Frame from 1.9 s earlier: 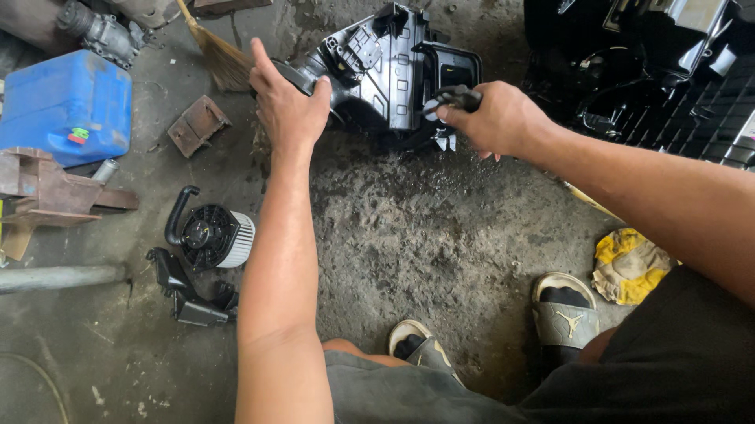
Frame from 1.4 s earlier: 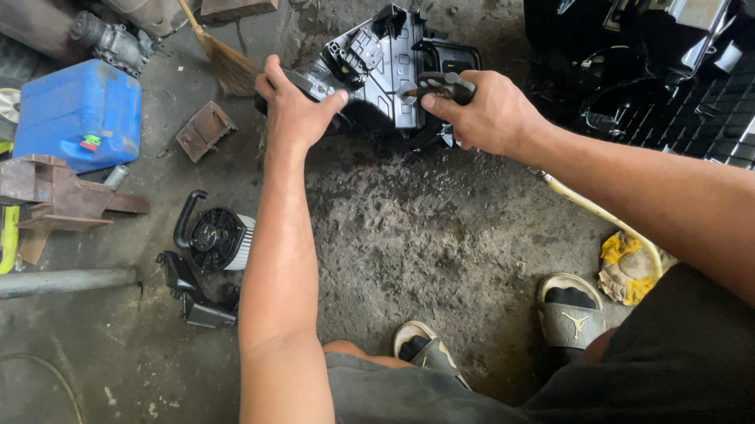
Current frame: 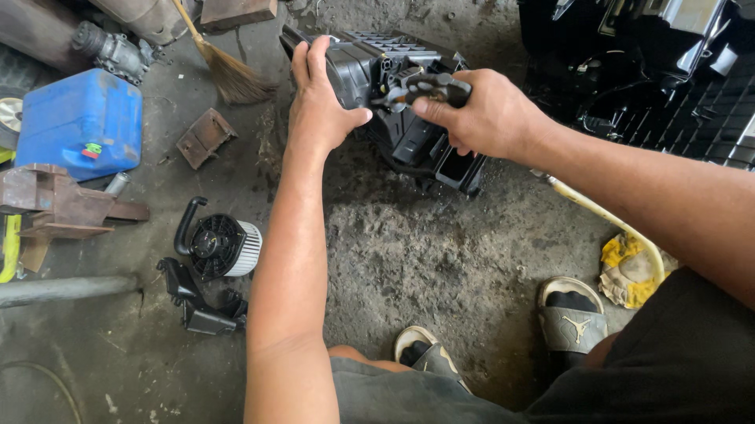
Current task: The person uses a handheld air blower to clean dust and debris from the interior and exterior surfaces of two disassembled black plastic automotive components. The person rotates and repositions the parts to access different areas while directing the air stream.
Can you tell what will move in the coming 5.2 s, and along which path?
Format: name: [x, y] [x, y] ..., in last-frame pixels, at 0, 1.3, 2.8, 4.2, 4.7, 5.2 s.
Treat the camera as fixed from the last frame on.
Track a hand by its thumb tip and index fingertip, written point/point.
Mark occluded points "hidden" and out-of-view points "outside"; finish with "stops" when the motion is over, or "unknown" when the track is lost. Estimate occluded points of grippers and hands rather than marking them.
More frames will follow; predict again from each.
air blow gun with hose: [434, 90] [495, 38] [469, 109] [500, 122] [475, 121] [469, 139]
left hand: [365, 116]/[322, 36] [341, 70]/[310, 48] [316, 78]/[287, 57] [308, 79]/[278, 61] [305, 81]/[276, 64] [300, 84]/[270, 67]
right hand: [416, 107]/[445, 122] [471, 54]/[498, 83] [453, 128]/[489, 148] [484, 141]/[534, 163] [460, 144]/[491, 158] [456, 158]/[493, 165]

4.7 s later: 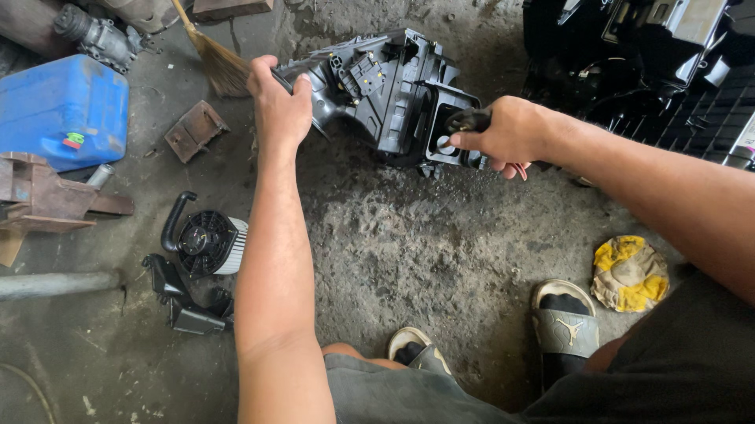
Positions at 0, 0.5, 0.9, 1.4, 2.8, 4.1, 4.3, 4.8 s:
black plastic blower housing: [383, 97] [379, 93] [375, 85] [378, 85] [363, 88] [376, 100] [372, 101] [363, 112]
air blow gun with hose: [470, 121] [463, 139] [477, 113] [488, 113] [432, 99] [489, 67] [496, 63] [485, 66]
left hand: [302, 76]/[272, 59] [296, 79]/[266, 61] [281, 88]/[242, 86] [279, 90]/[238, 89] [304, 83]/[264, 59] [292, 82]/[269, 65] [288, 85]/[265, 67] [274, 105]/[256, 84]
right hand: [455, 143]/[484, 158] [451, 156]/[485, 165] [459, 128]/[494, 129] [469, 126]/[504, 133] [410, 122]/[444, 121] [470, 84]/[507, 104] [476, 79]/[509, 99] [461, 83]/[492, 100]

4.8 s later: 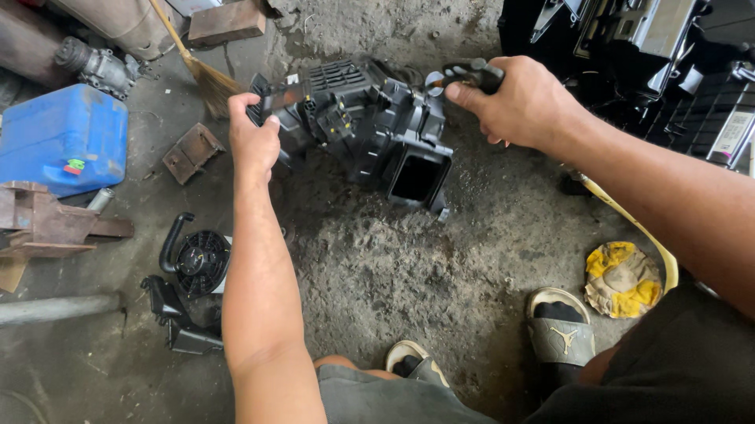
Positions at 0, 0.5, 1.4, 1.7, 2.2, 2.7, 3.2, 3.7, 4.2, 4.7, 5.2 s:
black plastic blower housing: [360, 124] [378, 127] [394, 127] [392, 127] [396, 124] [392, 113] [376, 99] [352, 101] [370, 105] [388, 114] [380, 117]
air blow gun with hose: [472, 77] [447, 107] [472, 55] [486, 64] [492, 81] [484, 94] [482, 105] [456, 116] [462, 127] [506, 111] [505, 84]
left hand: [273, 119]/[256, 100] [310, 108]/[302, 74] [326, 108]/[320, 66] [324, 105]/[318, 64] [323, 95]/[293, 82] [413, 116]/[398, 94] [401, 134]/[360, 88] [364, 136]/[369, 117] [420, 143]/[393, 110] [396, 96]/[382, 123] [322, 106]/[340, 117]
right hand: [450, 94]/[481, 108] [424, 128]/[451, 142] [451, 75]/[479, 88] [466, 80]/[495, 100] [472, 101]/[504, 128] [465, 113]/[498, 140] [460, 127]/[502, 152] [441, 140]/[481, 156] [442, 147]/[472, 161] [480, 140]/[506, 147] [478, 111]/[527, 133]

